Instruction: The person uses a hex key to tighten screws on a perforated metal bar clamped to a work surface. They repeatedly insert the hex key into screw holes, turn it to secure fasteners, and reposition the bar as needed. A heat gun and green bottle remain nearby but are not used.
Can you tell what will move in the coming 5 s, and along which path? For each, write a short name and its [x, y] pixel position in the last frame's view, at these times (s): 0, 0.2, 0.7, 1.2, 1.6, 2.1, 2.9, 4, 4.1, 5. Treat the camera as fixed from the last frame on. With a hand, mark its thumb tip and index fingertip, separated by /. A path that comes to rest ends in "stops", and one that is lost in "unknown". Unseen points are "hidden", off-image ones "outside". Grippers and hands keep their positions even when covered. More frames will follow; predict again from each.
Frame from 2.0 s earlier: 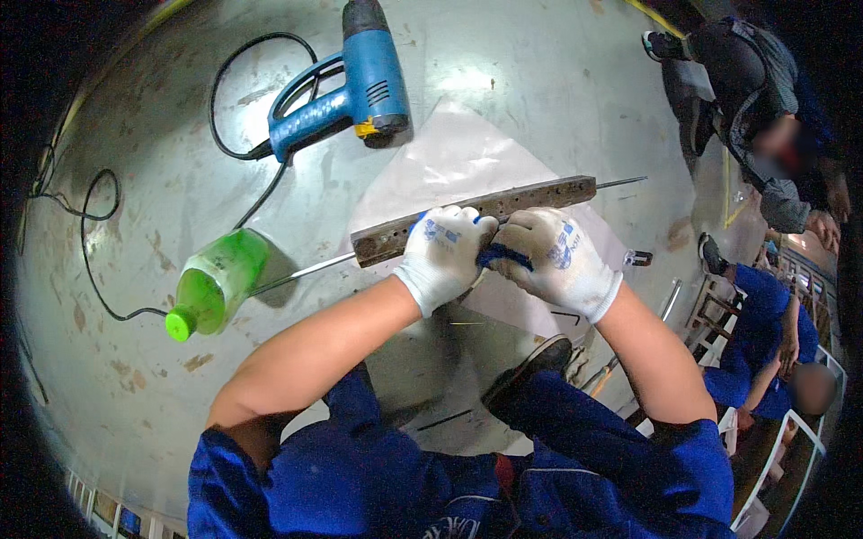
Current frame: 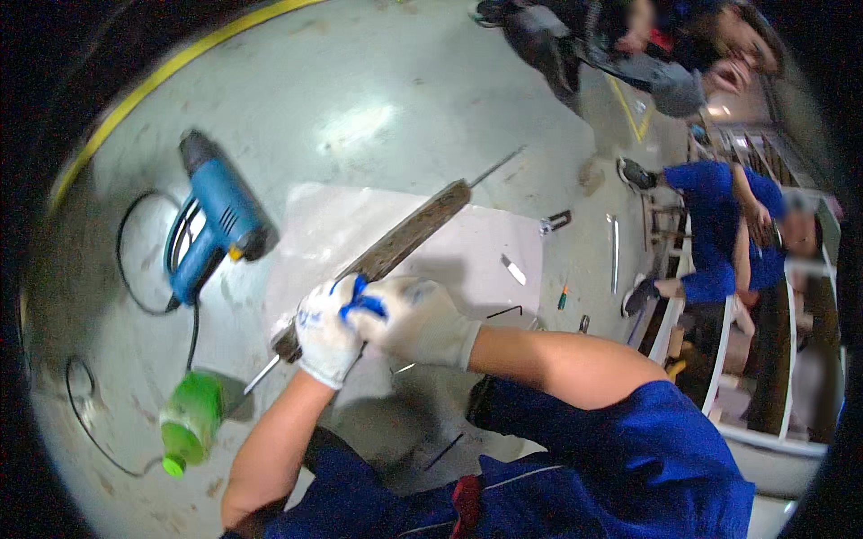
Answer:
perforated metal bar with rod: [379, 261] [385, 254] [373, 260] [358, 280] [356, 284] stops
large black hex key: hidden hidden hidden [369, 281] [372, 276] [367, 279] [363, 280] [343, 303] stops
left hand: [364, 307]/[357, 282] [381, 320]/[348, 290] [362, 305]/[358, 294] [322, 352]/[288, 324] [311, 354]/[272, 328] stops
right hand: [358, 336]/[368, 304] [362, 338]/[361, 298] [347, 320]/[348, 291] [380, 296]/[374, 274] [381, 285]/[388, 277] [377, 287]/[381, 277] [366, 284]/[379, 275] [350, 309]/[355, 299] stops

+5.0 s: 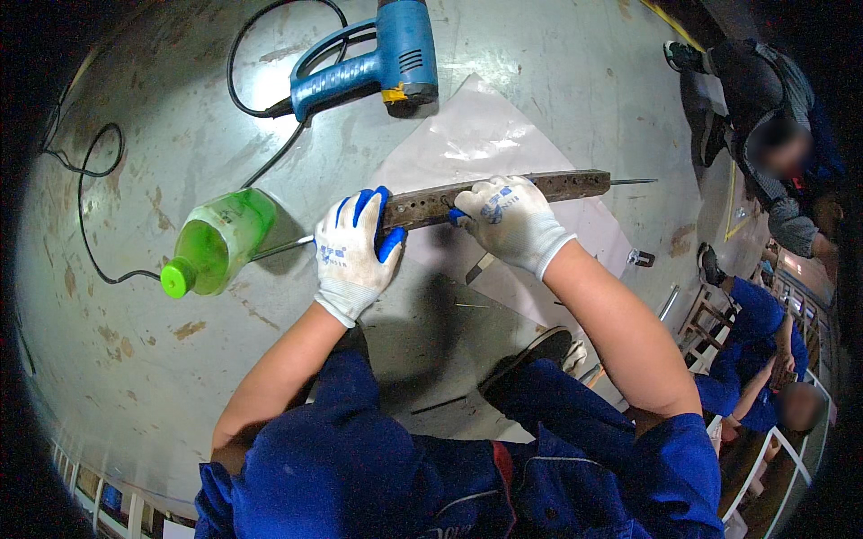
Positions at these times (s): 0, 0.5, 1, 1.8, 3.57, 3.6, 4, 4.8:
large black hex key: [457, 210] [460, 208] [459, 208] [457, 204] [430, 151] [433, 149] [476, 189] [472, 182]
left hand: [396, 238]/[379, 189] [397, 238]/[379, 190] [397, 237]/[379, 190] [434, 215]/[441, 192] [382, 115]/[369, 74] [383, 123]/[370, 81] [381, 189]/[364, 144] [340, 199]/[325, 162]
right hand: [464, 220]/[471, 213] [465, 218]/[472, 209] [465, 214]/[473, 209] [463, 212]/[466, 208] [438, 191]/[447, 178] [441, 185]/[452, 168] [492, 180]/[501, 156] [493, 200]/[481, 176]

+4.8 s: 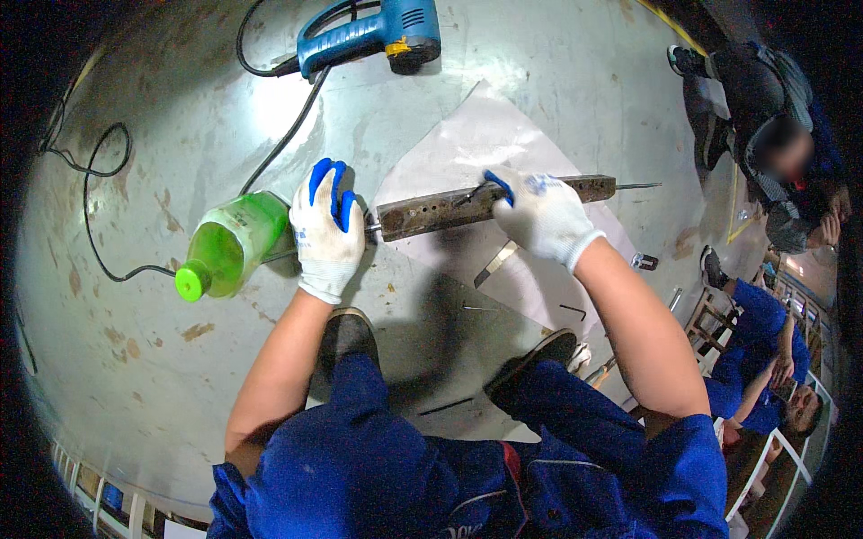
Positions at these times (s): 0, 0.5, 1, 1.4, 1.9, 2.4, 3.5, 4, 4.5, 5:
perforated metal bar with rod: [491, 201] [491, 201] [491, 201] [491, 201] [509, 199] [506, 197] [501, 190] stops
large black hex key: [481, 187] [453, 175] [449, 145] [509, 171] [477, 178] [473, 181] [420, 214] [427, 231] [414, 226] [431, 226]
left hand: [351, 203]/[336, 166] [356, 200]/[340, 166] [361, 211]/[347, 173] [379, 305]/[384, 257] [404, 228]/[390, 199] [419, 220]/[404, 193] [421, 218]/[409, 192] [411, 217]/[394, 195] [406, 218]/[390, 193] [421, 216]/[405, 186]
right hand: [502, 205]/[490, 181] [468, 179]/[474, 162] [462, 156]/[460, 149] [508, 181]/[511, 167] [486, 188]/[480, 171] [486, 193]/[475, 172] [424, 222]/[421, 191] [437, 235]/[419, 225] [411, 207]/[406, 208] [435, 241]/[418, 220]

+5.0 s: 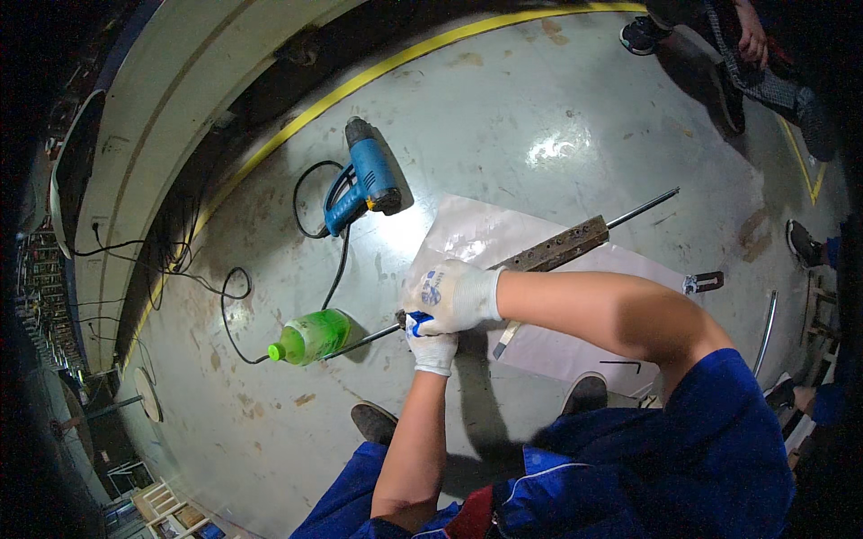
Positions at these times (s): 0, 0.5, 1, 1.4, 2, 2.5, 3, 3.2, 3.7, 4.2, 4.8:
large black hex key: [425, 316] [432, 313] hidden hidden hidden [429, 283] [430, 291] [430, 295] [430, 296] [439, 298] [440, 308]
left hand: [449, 309]/[432, 289] [453, 308]/[445, 296] [450, 310]/[441, 291] [451, 308]/[441, 293] [452, 310]/[441, 295] [435, 318]/[437, 294] [415, 311]/[425, 297] [406, 301]/[416, 287] [405, 305]/[411, 289] [420, 310]/[425, 294] [426, 303]/[430, 291]
right hand: [421, 325]/[417, 313] [436, 314]/[420, 314] [411, 306]/[426, 301] [437, 315]/[424, 314] [420, 299]/[423, 305] [436, 303]/[427, 306] [433, 300]/[420, 288] [437, 302]/[436, 294] [464, 269]/[459, 261] [464, 269]/[459, 260] [436, 310]/[437, 298]

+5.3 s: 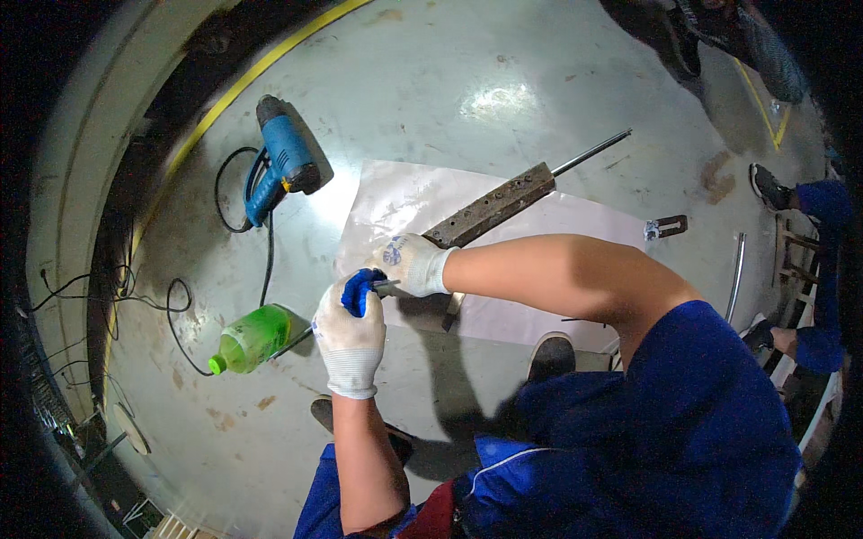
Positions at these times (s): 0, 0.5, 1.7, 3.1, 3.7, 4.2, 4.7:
left hand: [369, 291]/[359, 280] [372, 287]/[373, 286] [365, 291]/[359, 266] [340, 282]/[349, 274] [369, 279]/[354, 270] [328, 283]/[351, 264] [359, 275]/[354, 274]

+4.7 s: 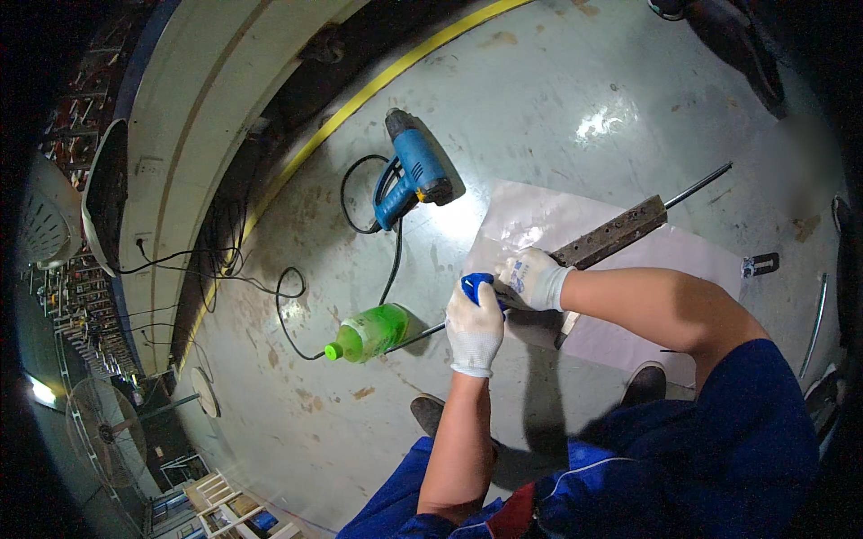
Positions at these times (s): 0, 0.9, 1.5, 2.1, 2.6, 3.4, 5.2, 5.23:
left hand: [487, 285]/[481, 284] [488, 314]/[498, 290] [478, 285]/[476, 282] [465, 291]/[465, 278] [490, 293]/[501, 281] [520, 297]/[522, 286] [460, 323]/[456, 292] [460, 323]/[456, 292]
right hand: [508, 288]/[507, 283] [503, 297]/[503, 290] [493, 290]/[498, 281] [491, 280]/[499, 267] [494, 305]/[498, 299] [510, 316]/[509, 295] [648, 208]/[647, 197] [647, 209]/[646, 197]

